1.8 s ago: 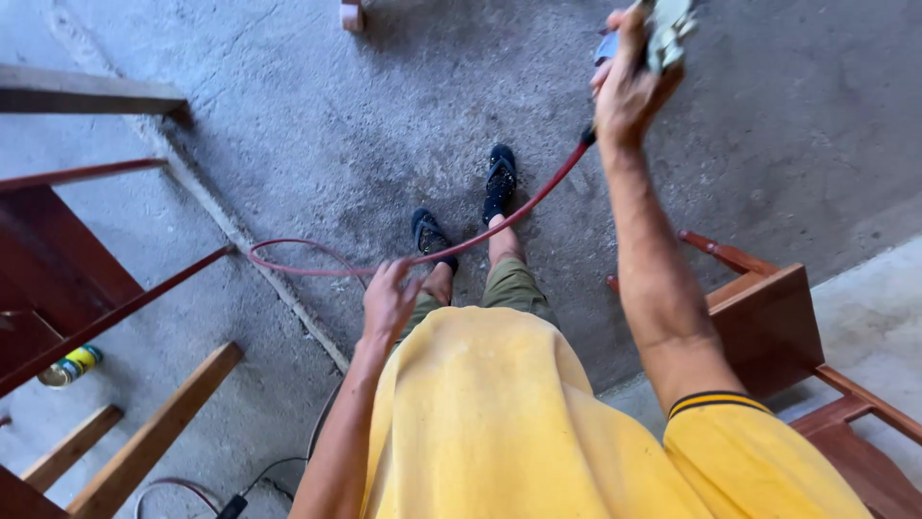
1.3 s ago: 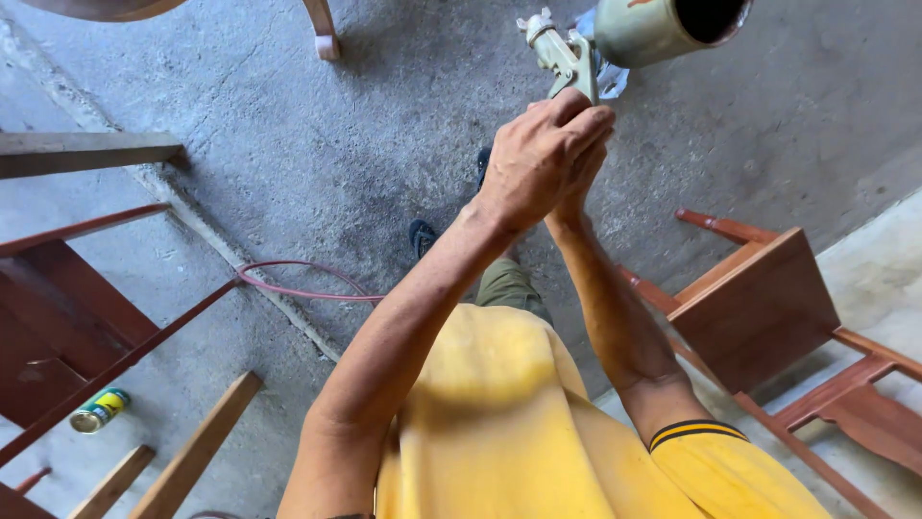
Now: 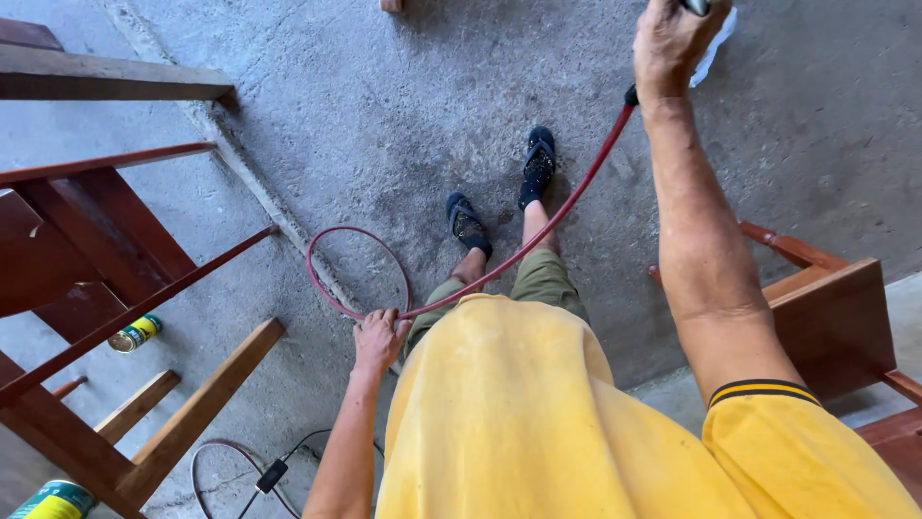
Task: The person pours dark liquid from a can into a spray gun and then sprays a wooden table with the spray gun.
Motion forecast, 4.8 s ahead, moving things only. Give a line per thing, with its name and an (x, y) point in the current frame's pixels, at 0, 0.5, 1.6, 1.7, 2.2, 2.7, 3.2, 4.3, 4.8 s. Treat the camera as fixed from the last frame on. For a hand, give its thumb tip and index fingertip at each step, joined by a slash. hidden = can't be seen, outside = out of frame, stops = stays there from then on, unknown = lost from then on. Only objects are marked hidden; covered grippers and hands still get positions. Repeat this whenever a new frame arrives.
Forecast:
metal spray gun with cup: (694, 7) (588, 19) (363, 94) (372, 110) (350, 21) outside outside outside outside
red air hose: (439, 303) (430, 323) (399, 349) (398, 345) (400, 340) (399, 330) (454, 272) (544, 210) (521, 255)
left hand: (410, 322)/(396, 313) (393, 346)/(380, 339) (390, 357)/(377, 348) (390, 356)/(377, 346) (394, 351)/(380, 345) (390, 343)/(377, 338) (418, 296)/(403, 296) (524, 234)/(509, 234) (499, 277)/(485, 276)
right hand: outside/(663, 6) (545, 12)/(550, 2) (369, 149)/(370, 106) (379, 161)/(378, 118) (353, 84)/(366, 65) (450, 8)/outside outside outside outside

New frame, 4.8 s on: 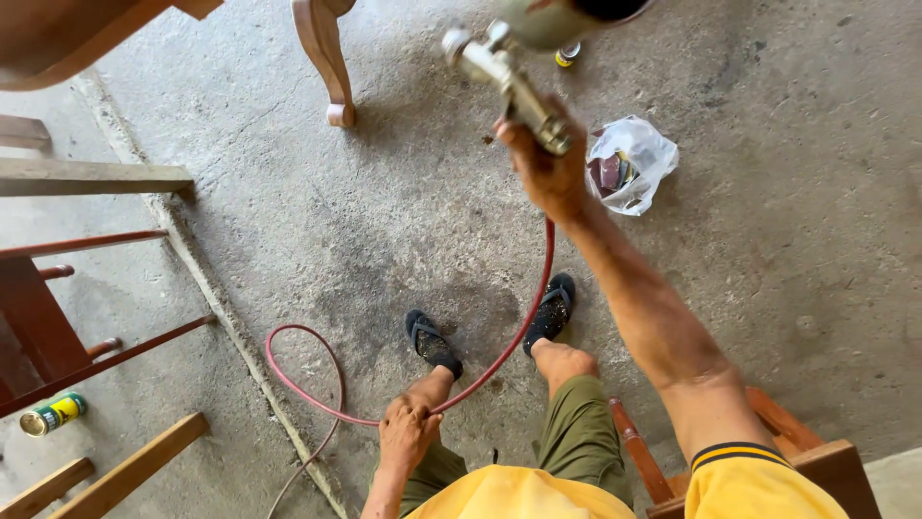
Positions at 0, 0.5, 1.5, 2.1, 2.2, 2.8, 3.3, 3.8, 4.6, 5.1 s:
metal spray gun with cup: (519, 75) (657, 33) hidden outside outside (604, 40) outside outside outside outside
red air hose: (468, 391) (491, 389) (589, 344) (582, 351) (567, 355) (502, 378) (576, 324) (653, 287) (792, 214) (776, 223)
left hand: (439, 417)/(426, 413) (459, 414)/(446, 410) (552, 376)/(534, 372) (529, 383)/(514, 377) (507, 388)/(492, 384) (446, 396)/(435, 389) (515, 347)/(498, 347) (601, 331)/(583, 334) (719, 273)/(694, 279) (710, 266)/(681, 274)
right hand: (509, 123)/(511, 91) (625, 75)/(634, 66) outside outside outside (591, 112)/(585, 108) outside outside outside outside

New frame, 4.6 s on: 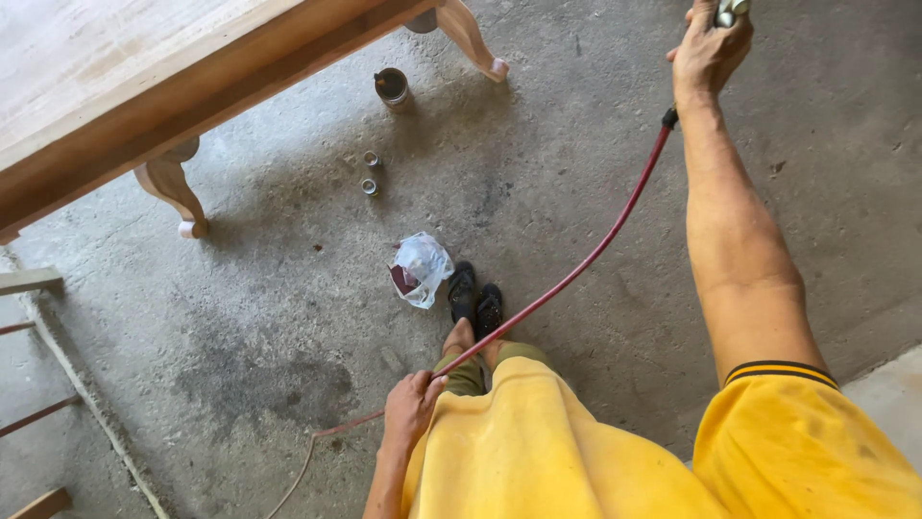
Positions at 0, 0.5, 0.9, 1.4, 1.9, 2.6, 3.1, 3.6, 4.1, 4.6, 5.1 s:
metal spray gun with cup: (729, 12) (724, 28) (598, 59) (408, 140) (448, 145) (787, 21) outside outside outside outside outside
red air hose: (497, 333) (492, 338) (461, 364) (417, 410) (436, 394) (549, 331) (571, 268) (597, 231) (622, 270) (666, 247) (684, 181)
left hand: (443, 380)/(434, 382) (441, 373)/(429, 377) (403, 401)/(394, 401) (374, 442)/(365, 439) (389, 422)/(380, 419) (493, 357)/(480, 361) (522, 301)/(508, 304) (555, 258)/(539, 266) (585, 293)/(564, 299) (635, 269)/(615, 276) (652, 204)/(632, 213)
right hand: outside/(700, 10) (698, 26)/(702, 15) (574, 92)/(576, 91) (405, 186)/(415, 177) (450, 193)/(451, 182) (758, 65)/(748, 66) outside outside outside outside outside

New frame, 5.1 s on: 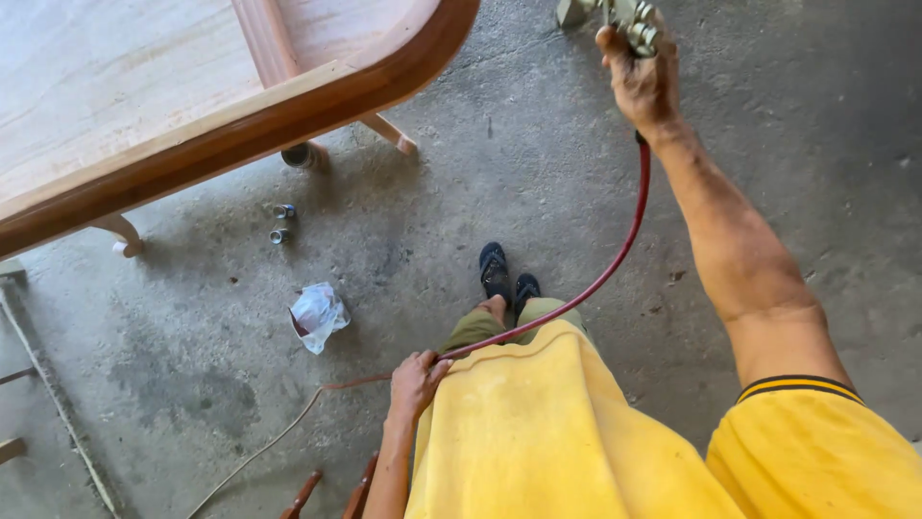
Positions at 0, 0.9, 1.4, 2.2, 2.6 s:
metal spray gun with cup: (631, 20) outside outside outside outside
red air hose: (490, 342) (521, 240) (547, 101) (622, 38) (639, 43)
left hand: (448, 365)/(436, 364) (481, 278)/(470, 286) (537, 136)/(525, 161) (606, 68)/(588, 100) (619, 72)/(600, 106)
right hand: (600, 48)/(608, 36) outside outside outside outside

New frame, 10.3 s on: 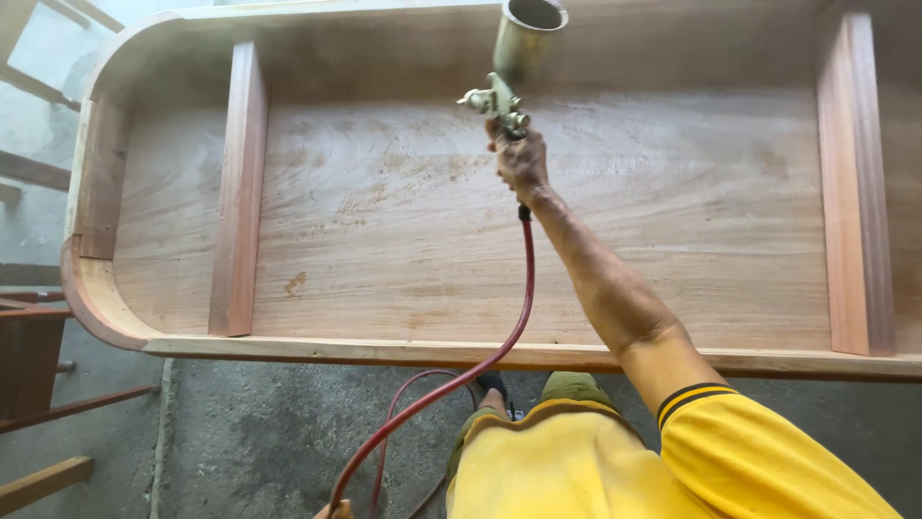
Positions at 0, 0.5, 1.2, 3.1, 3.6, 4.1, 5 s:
metal spray gun with cup: (507, 89) (640, 135) (889, 164) (641, 230) (831, 252) outside (580, 275)
red air hose: hidden (479, 391) (590, 412) (453, 450) (539, 462) (581, 477) (421, 482)
right hand: (490, 124)/(492, 127) (608, 154)/(612, 161) (843, 173)/(855, 188) (609, 253)/(611, 249) (781, 259)/(783, 270) (874, 299)/(888, 316) (548, 297)/(556, 295)

